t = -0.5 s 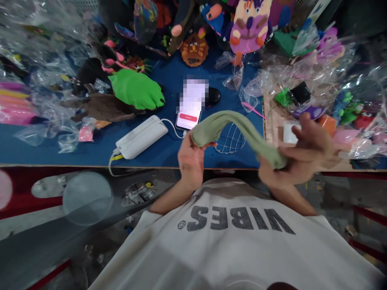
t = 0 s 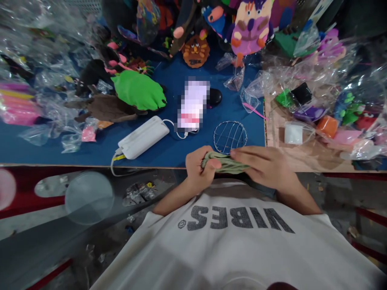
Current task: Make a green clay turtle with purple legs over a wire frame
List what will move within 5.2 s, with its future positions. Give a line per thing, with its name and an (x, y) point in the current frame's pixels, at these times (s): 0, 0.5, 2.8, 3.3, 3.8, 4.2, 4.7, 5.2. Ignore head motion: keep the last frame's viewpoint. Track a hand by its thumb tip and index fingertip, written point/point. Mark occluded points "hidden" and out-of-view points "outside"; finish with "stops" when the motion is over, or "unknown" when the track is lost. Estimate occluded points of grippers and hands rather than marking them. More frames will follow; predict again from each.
olive green clay lump: (226, 164) (232, 163) hidden hidden (248, 159) (246, 159) (249, 154) (218, 105)
smartphone with lit screen: (193, 106) (193, 106) hidden hidden hidden (173, 114) stops
black oval case: (213, 97) (213, 97) (213, 97) (213, 97) (213, 97) (213, 97) (213, 97) (199, 92)
left hand: (216, 162)/(211, 162) (218, 185)/(233, 145) unknown

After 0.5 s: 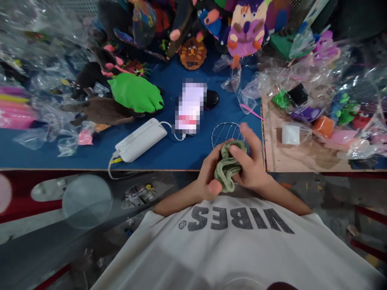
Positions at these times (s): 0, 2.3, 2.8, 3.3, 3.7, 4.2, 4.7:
olive green clay lump: (229, 165) hidden hidden (246, 160) (244, 160) (246, 155) (215, 107)
smartphone with lit screen: (190, 107) hidden hidden hidden (171, 115) stops
black oval case: (210, 99) (210, 99) (210, 99) (210, 99) (210, 99) (210, 99) (196, 94)

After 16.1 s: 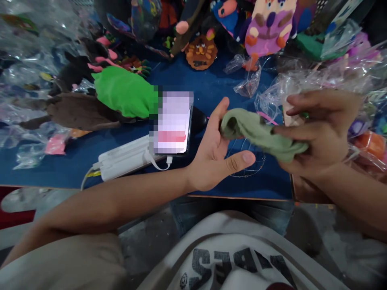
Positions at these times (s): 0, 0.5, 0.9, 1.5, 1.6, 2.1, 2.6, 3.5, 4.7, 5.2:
olive green clay lump: (260, 135) (245, 170) (268, 136) (278, 166) (283, 155) (303, 143) (288, 138) (278, 141) (280, 140) (281, 139)
left hand: (248, 170)/(232, 99) (261, 190)/(243, 172) (249, 143)/(223, 154) (273, 197)/(286, 117) (250, 166)/(244, 120) (196, 126)/(160, 115) (197, 125)/(163, 115) (193, 126)/(167, 114) (193, 127)/(164, 112) (192, 125)/(167, 110)
right hand: (265, 151)/(273, 131) (244, 186)/(233, 163) (272, 135)/(275, 121) (255, 167)/(248, 165) (263, 156)/(273, 143) (290, 136)/(306, 124) (277, 134)/(284, 119) (270, 141)/(272, 126) stops

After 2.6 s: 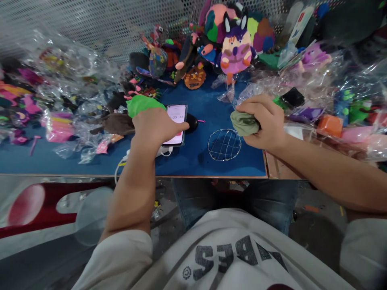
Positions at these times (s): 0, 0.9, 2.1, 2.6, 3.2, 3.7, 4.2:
olive green clay lump: (244, 122) (241, 126) (241, 125) (241, 124) (235, 136) (221, 144) (236, 117)
left hand: (190, 125)/(168, 122) (187, 127)/(170, 120) (187, 127)/(168, 119) (186, 125)/(170, 117) (253, 153)/(249, 119) (226, 143)/(228, 150) (236, 126)/(214, 131)
right hand: (240, 122)/(234, 108) (238, 128)/(231, 115) (237, 126)/(230, 114) (235, 126)/(230, 114) (242, 149)/(232, 128) (217, 170)/(205, 129) (238, 114)/(242, 105)

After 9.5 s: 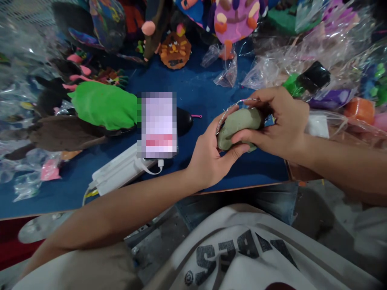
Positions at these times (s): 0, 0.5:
olive green clay lump: (240, 129) (250, 133)
round wire frame: (237, 113) (232, 131)
left hand: (253, 151)/(237, 110) (257, 157)/(243, 127)
right hand: (234, 141)/(243, 101) (245, 116)/(258, 119)

